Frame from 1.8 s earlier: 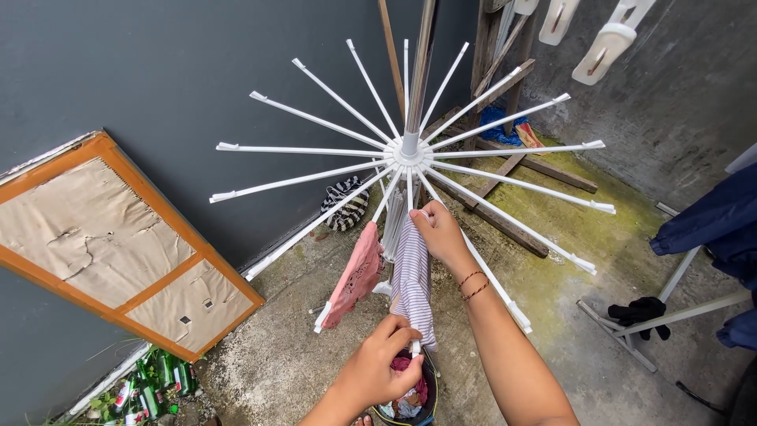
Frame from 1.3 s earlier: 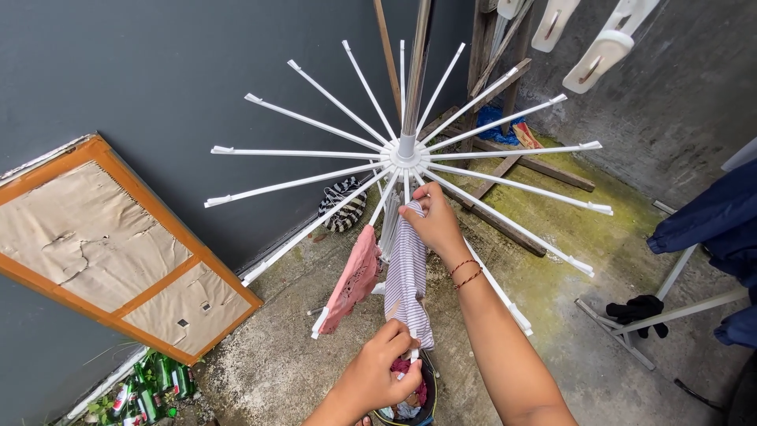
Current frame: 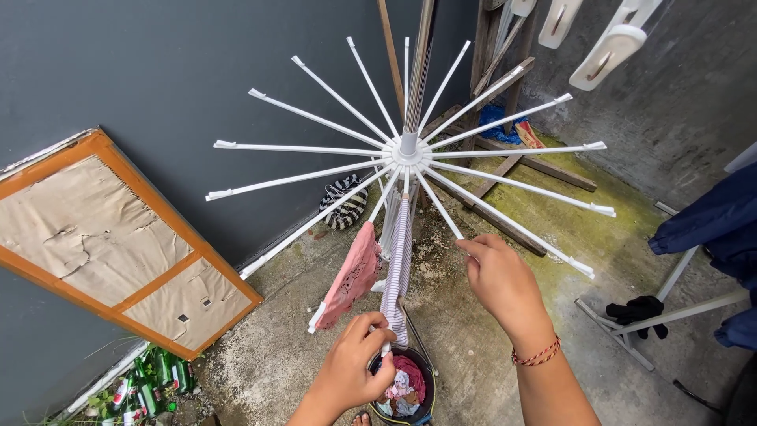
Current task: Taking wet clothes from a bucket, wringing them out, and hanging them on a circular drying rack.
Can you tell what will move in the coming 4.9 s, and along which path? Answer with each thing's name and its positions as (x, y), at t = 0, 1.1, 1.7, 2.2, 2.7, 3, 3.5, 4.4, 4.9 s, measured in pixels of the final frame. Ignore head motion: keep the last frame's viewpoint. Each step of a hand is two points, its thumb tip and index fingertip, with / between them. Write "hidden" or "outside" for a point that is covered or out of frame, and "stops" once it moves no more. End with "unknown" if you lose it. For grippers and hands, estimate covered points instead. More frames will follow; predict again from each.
purple and white striped garment: (397, 270) (349, 257) stops
white circular drying rack: (407, 154) (411, 151) (395, 283) stops
left hand: (388, 355)/(391, 342) (395, 343)/(394, 319) (396, 356)/(399, 353) (403, 386)/(404, 377) (394, 377)/(396, 375) (393, 373)/(392, 367) (394, 377)/(397, 355) (404, 354)/(404, 348) (402, 338)/(403, 352)
right hand: (473, 257)/(458, 245) (398, 269)/(392, 261) (436, 313)/(432, 295) (442, 369)/(437, 359) (412, 368)/(409, 367) (397, 370)/(394, 367) (398, 357)/(399, 360) (407, 359)/(404, 358) (403, 360)/(404, 356)

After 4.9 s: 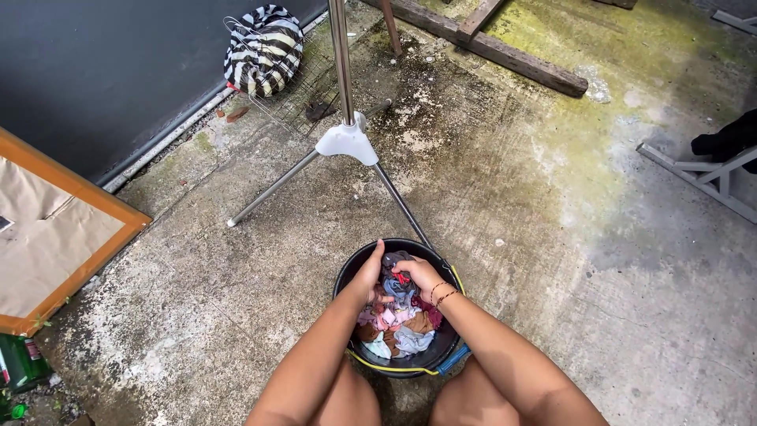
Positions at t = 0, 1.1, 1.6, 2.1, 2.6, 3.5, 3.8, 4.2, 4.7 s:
dark gray garment with blue trim: (397, 276) (396, 263) (392, 273) (392, 280) (391, 276) (401, 281) (407, 269) (421, 261) hidden
left hand: (383, 232)/(389, 261) (396, 254)/(394, 260) (393, 254)/(392, 259) (380, 242)/(375, 249) (382, 257)/(380, 267) (382, 257)/(381, 270) (376, 250)/(380, 272) (383, 226)/(377, 266) (242, 45)/(217, 21)
right hand: (391, 270)/(392, 264) (391, 246)/(387, 260) (391, 261)/(387, 267) (384, 251)/(380, 265) (390, 254)/(386, 263) (378, 270)/(404, 265) (387, 281)/(403, 253) (396, 285)/(435, 242) unknown

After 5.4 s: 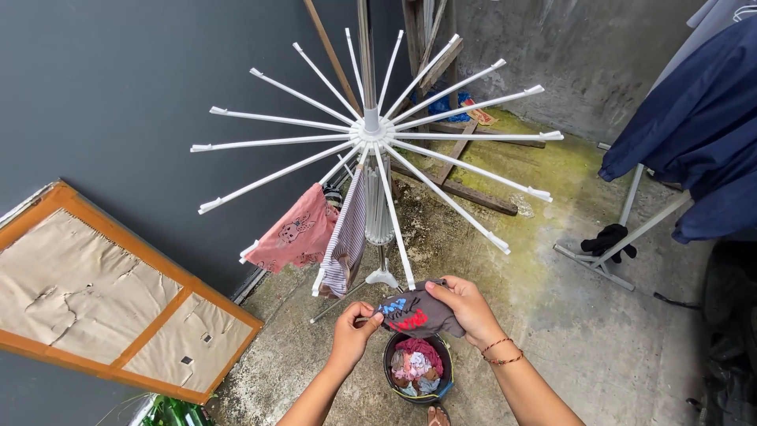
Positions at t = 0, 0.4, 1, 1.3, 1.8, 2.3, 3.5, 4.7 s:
dark gray garment with blue trim: (416, 314) (416, 299) (418, 307) (408, 311) (412, 343) (418, 319) (401, 263) (407, 234)
left hand: (381, 315)/(369, 321) (369, 309)/(363, 316) (418, 300)/(413, 297) (403, 323)/(393, 316) (409, 324)/(414, 306) (385, 282)/(383, 294) (390, 316)/(394, 317) (421, 288)/(399, 254)
right hand: (428, 285)/(425, 292) (432, 271)/(434, 274) (432, 293)/(432, 280) (422, 303)/(419, 281) (420, 315)/(415, 306) (436, 323)/(418, 314) (395, 211)/(389, 219) (368, 182)/(384, 165)

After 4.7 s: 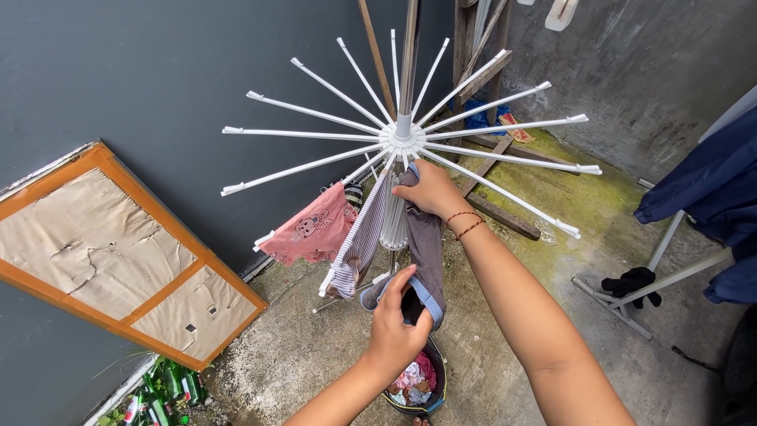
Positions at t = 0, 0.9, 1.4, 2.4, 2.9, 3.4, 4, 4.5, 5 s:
dark gray garment with blue trim: (422, 248) (410, 246) (404, 230) (405, 219) (409, 221) (412, 234) (412, 240) (406, 242) (401, 254)
left hand: (428, 307)/(411, 270) (426, 296)/(422, 264) (426, 290)/(418, 272) (406, 275)/(414, 264) (412, 283)/(412, 273) (430, 330)/(418, 295) (431, 329)/(428, 306) (428, 324)/(427, 308) (389, 348)/(389, 329)
right hand: (392, 190)/(410, 174) (425, 248)/(425, 249) (414, 183)/(410, 184) (409, 191)/(410, 187) (421, 286)/(423, 280) (429, 305)/(427, 307) (415, 204)/(411, 200) (404, 187)/(410, 178) (440, 327)/(439, 310)

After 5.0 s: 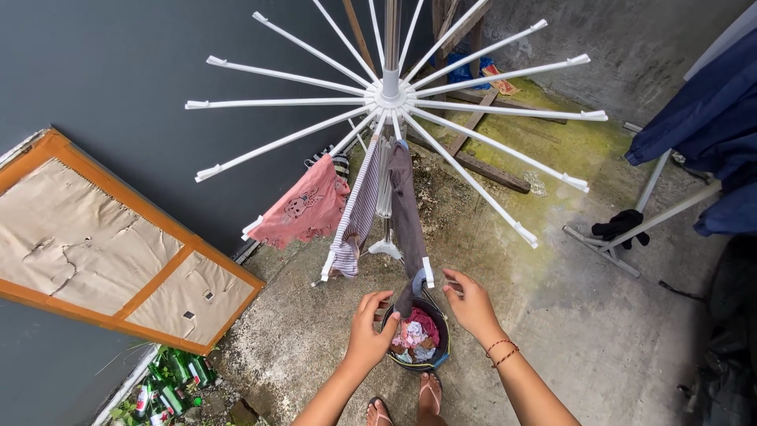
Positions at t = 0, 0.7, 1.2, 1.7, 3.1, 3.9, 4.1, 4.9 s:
white circular drying rack: (390, 96) (390, 93) (389, 95) (390, 95) (385, 220) stops
left hand: (396, 313)/(394, 294) (427, 286)/(431, 278) (336, 275)/(339, 265) (309, 268)/(305, 255) (408, 320)/(407, 319) (410, 308)/(408, 320) (414, 307)/(417, 318) (420, 311)/(423, 320)
right hand: (445, 286)/(442, 270) (513, 243)/(520, 238) (410, 280)/(417, 273) (378, 290)/(390, 276) (415, 324)/(417, 323) (417, 311)/(418, 314) (411, 301)/(411, 309) (407, 309)/(412, 309)

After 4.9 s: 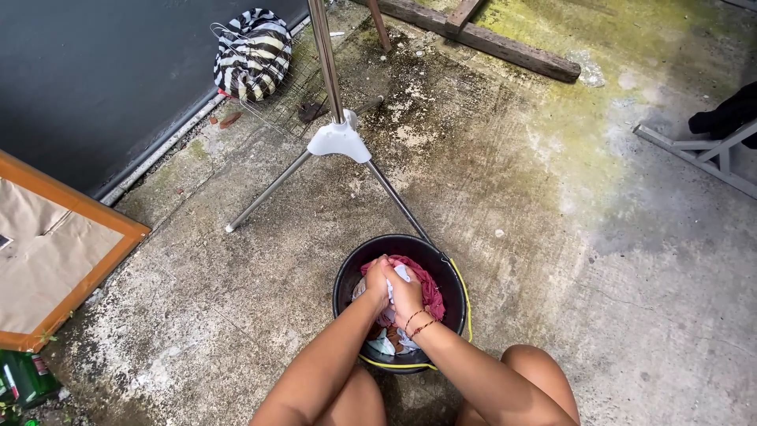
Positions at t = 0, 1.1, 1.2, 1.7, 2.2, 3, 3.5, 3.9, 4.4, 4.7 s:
white patterned garment: (397, 279) (397, 277) (399, 275) (397, 277) (396, 286) (421, 290) (449, 324) hidden hidden hidden
left hand: (408, 263)/(414, 282) (404, 274)/(410, 291) (406, 274)/(412, 291) (403, 275)/(409, 293) (401, 275)/(407, 293) (411, 269)/(421, 267) (415, 262)/(425, 266) unknown
right hand: (381, 260)/(393, 261) (387, 269)/(387, 272) (389, 268)/(389, 271) (395, 251)/(390, 263) (397, 270)/(395, 269) (414, 280)/(417, 265) (422, 298)/(489, 269) unknown

